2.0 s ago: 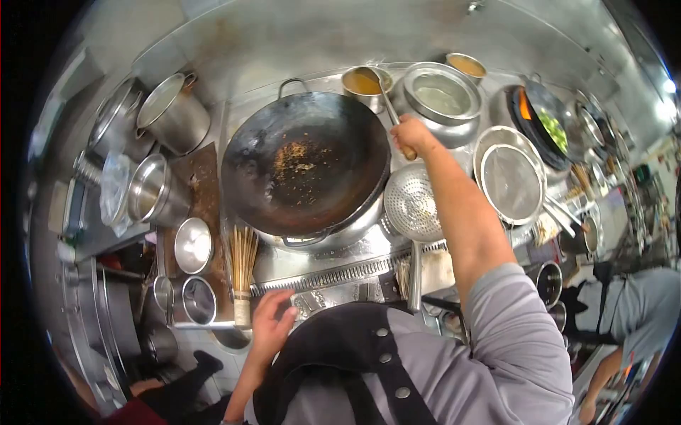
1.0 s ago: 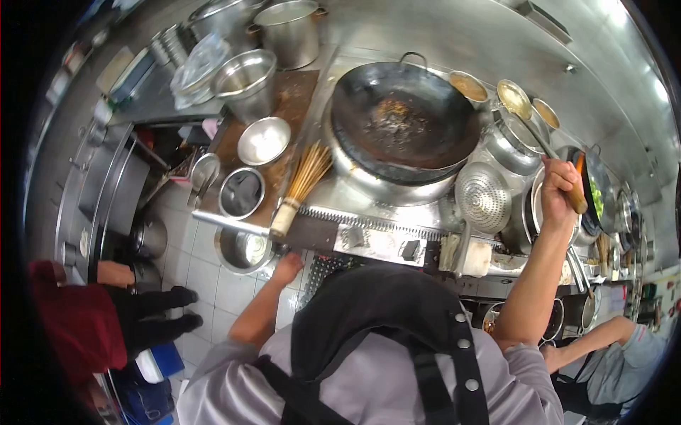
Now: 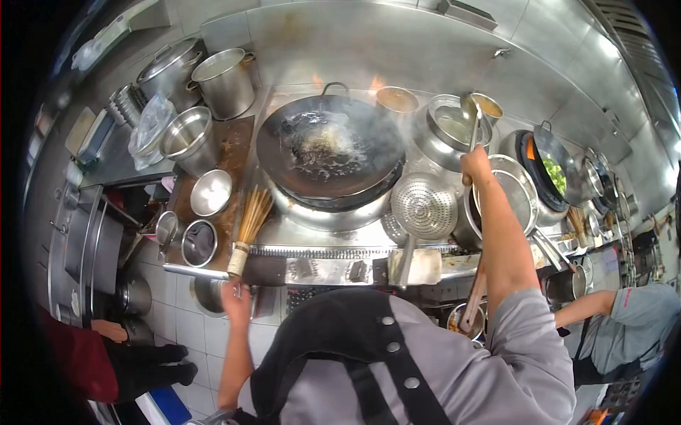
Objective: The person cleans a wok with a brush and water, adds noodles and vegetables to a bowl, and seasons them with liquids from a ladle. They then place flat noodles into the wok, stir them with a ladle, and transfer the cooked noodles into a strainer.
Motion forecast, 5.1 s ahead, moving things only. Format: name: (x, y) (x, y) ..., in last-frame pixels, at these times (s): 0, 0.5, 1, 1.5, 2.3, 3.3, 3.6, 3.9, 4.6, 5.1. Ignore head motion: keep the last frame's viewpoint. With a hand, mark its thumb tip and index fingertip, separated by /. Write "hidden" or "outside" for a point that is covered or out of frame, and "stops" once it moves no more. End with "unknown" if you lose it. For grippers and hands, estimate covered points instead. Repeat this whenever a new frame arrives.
long steel ladle with wooden grip: (475, 133) (461, 125) (377, 179) (360, 194) (365, 195) (379, 184) (360, 198) (427, 211) (416, 257) (416, 257)
bamboo wok brush: (249, 231) (246, 225) (244, 190) (321, 149) (326, 150) (303, 148) (328, 157) (294, 172) (359, 118) (365, 126)
left hand: (243, 284)/(237, 278) (247, 261)/(236, 252) (247, 248)/(233, 228) (294, 162)/(293, 148) (301, 165)/(303, 147) (280, 156)/(283, 150) (299, 171)/(300, 161) (261, 156)/(268, 145) (357, 118)/(356, 120) (210, 227)/(201, 216)
right hand: (467, 152)/(471, 145) (490, 127)/(491, 130) (419, 199)/(420, 207) (389, 224)/(386, 213) (394, 220)/(390, 214) (415, 246)/(398, 214) (378, 228)/(369, 210) (411, 306)/(428, 276) (423, 300)/(433, 280) (371, 170)/(366, 130)

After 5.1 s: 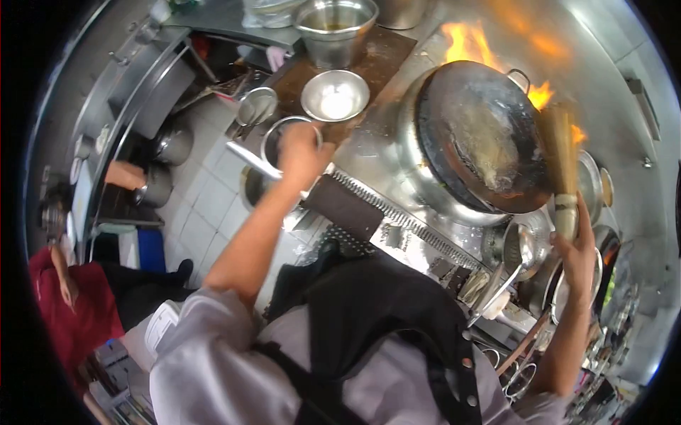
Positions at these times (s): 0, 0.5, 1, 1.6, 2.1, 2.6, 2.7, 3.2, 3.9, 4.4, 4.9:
large black wok: (487, 138) (487, 138) (487, 138) (489, 135) (491, 132) (489, 135) (490, 133) (491, 133) (490, 132) (484, 125) (520, 126)
bamboo wok brush: (563, 170) (474, 133) (496, 101) (500, 163) (531, 130) (497, 108) (488, 141) (513, 146) (494, 145) (485, 141) (521, 157)
dark gray cloth: (281, 147) (271, 172) (443, 191) (455, 183) (454, 178) (450, 178) (451, 180) (451, 178) (448, 178) (428, 159) (471, 139)
left hand: (327, 145)/(322, 125) (254, 154)/(286, 134) (438, 152)/(447, 171) (472, 170)/(471, 169) (478, 166)/(474, 164) (471, 168)/(468, 167) (473, 168)/(470, 167) (474, 163)/(468, 162) (472, 164)/(468, 163) (454, 151)/(450, 149) (491, 176)/(489, 153)
right hand: (558, 233)/(576, 191) (501, 146)/(501, 143) (501, 121)/(502, 121) (518, 197)/(516, 182) (535, 156)/(534, 150) (502, 141)/(501, 131) (503, 182)/(502, 162) (526, 176)/(525, 166) (514, 192)/(512, 173) (496, 186)/(491, 166) (482, 206)/(507, 183)

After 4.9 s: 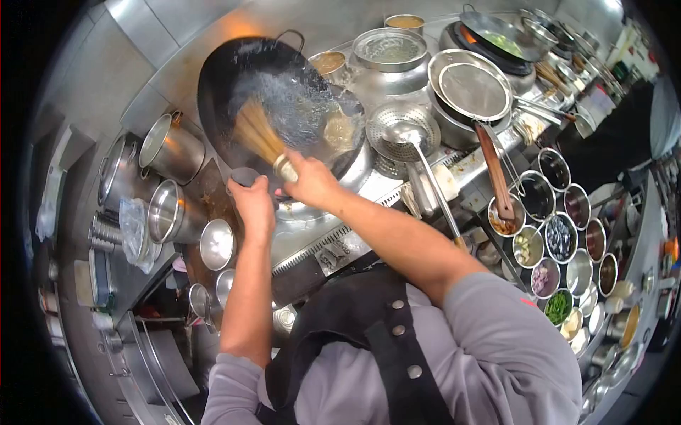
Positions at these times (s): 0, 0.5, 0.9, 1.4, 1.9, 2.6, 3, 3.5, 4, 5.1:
large black wok: (279, 115) (323, 127) (288, 137) stops
long steel ladle with wooden grip: (434, 186) (434, 186) (434, 186) (434, 186) (434, 186) (434, 186) (434, 186) (434, 186) (434, 186) (406, 101)
bamboo wok brush: (266, 141) (345, 176) (370, 86) (322, 106) (309, 75) (285, 129) (279, 98) (293, 58) (272, 253) (268, 249)
dark gray cloth: (245, 177) (292, 230) (296, 202) (292, 181) (296, 180) (290, 181) (289, 183) (287, 186) hidden (232, 293)
left hand: (267, 174)/(254, 168) (309, 232)/(278, 218) (291, 187)/(289, 184) (304, 184)/(282, 163) (303, 183)/(284, 163) (301, 186)/(280, 164) (300, 184)/(281, 164) (299, 196)/(276, 175) (232, 280)/(218, 270) (307, 290)/(295, 276)
right hand: (294, 185)/(287, 157) (337, 203)/(346, 165) (413, 107)/(389, 87) (324, 96)/(320, 89) (310, 84)/(313, 73) (292, 133)/(295, 126) (287, 108)/(293, 100) (303, 82)/(305, 55) (296, 264)/(293, 247) (438, 227)/(443, 174)

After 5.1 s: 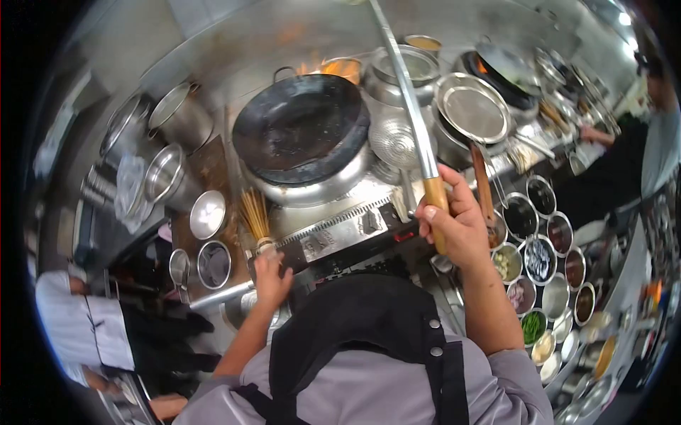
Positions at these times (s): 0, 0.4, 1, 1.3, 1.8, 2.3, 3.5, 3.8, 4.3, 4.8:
long steel ladle with wooden grip: (412, 106) (412, 54) (421, 64) (413, 65) (380, 101) (413, 72) (374, 114) (421, 65) (417, 62) (379, 85)
left hand: (289, 269)/(281, 253) (245, 302)/(249, 294) (285, 324)/(272, 315) (279, 252)/(282, 234) (315, 153)/(307, 164) stops
right hand: (425, 205)/(434, 163) (413, 86)/(419, 73) (427, 55)/(429, 58) (431, 53)/(433, 56) (415, 99)/(412, 103) (416, 108)/(421, 90) (397, 142)/(397, 130) (429, 99)/(432, 83) (437, 56)/(438, 60) (406, 87)/(404, 90)

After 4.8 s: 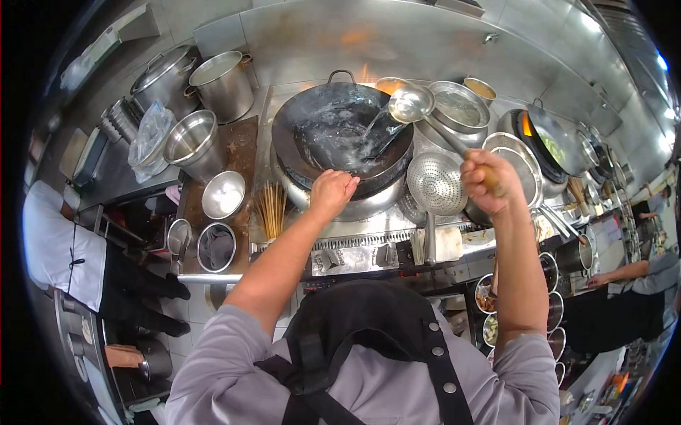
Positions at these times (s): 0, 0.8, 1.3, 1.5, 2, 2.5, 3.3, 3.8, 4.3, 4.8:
long steel ladle with wooden grip: (445, 134) (264, 87) (203, 141) (216, 133) (408, 107) (446, 248) (444, 234) stops
steel bowl of flat white noodles: hidden hidden hidden hidden hidden hidden outside outside (454, 340) (379, 219)
left hand: (359, 177)/(347, 184) (253, 330)/(247, 325) (268, 400)/(267, 398) (266, 388)/(264, 385) (231, 330)/(230, 329) (272, 346)/(271, 344) (396, 374)/(394, 370) (450, 417)/(452, 412) (456, 353)/(461, 350) (366, 187)/(371, 181)
right hand: (475, 151)/(472, 153) (242, 138)/(249, 116) (176, 157)/(178, 156) (192, 152)/(195, 152) (384, 212)/(397, 174) (443, 321)/(455, 302) outside outside (461, 376)/(466, 361) (393, 250)/(395, 237)

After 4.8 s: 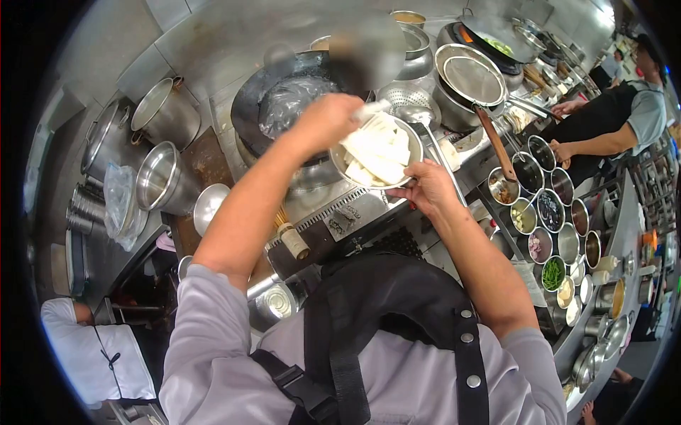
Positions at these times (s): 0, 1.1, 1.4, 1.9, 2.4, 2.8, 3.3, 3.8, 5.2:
steel bowl of flat white noodles: (377, 150) (391, 146) (385, 144) (385, 153) (384, 157) (385, 162) (386, 155) (386, 164) (385, 157)
flat white noodle strip: (369, 109) (414, 71) stops
flat white noodle strip: hidden (434, 113) (399, 94) (399, 76) (399, 76) (399, 76) (399, 76) hidden hidden
flat white noodle strip: hidden hidden hidden (418, 122) (399, 83) (399, 83) (399, 83) (399, 83) hidden
flat white noodle strip: hidden hidden hidden hidden hidden hidden (401, 168) (383, 160) (315, 103)
left hand: (356, 119)/(357, 112) (376, 153)/(378, 138) (332, 96)/(333, 77) (384, 161)/(388, 154) (376, 142)/(379, 123) (386, 153)/(384, 149) (388, 173)/(390, 162) (383, 160)/(381, 150) (379, 153)/(375, 142)
right hand: (407, 167)/(401, 157) (422, 150)/(415, 143) (418, 150)/(411, 143) (415, 156)/(411, 152) (415, 159)/(413, 155) (412, 162)/(413, 159) (417, 160)/(416, 156) (415, 165)/(411, 161) (413, 160)/(416, 158)

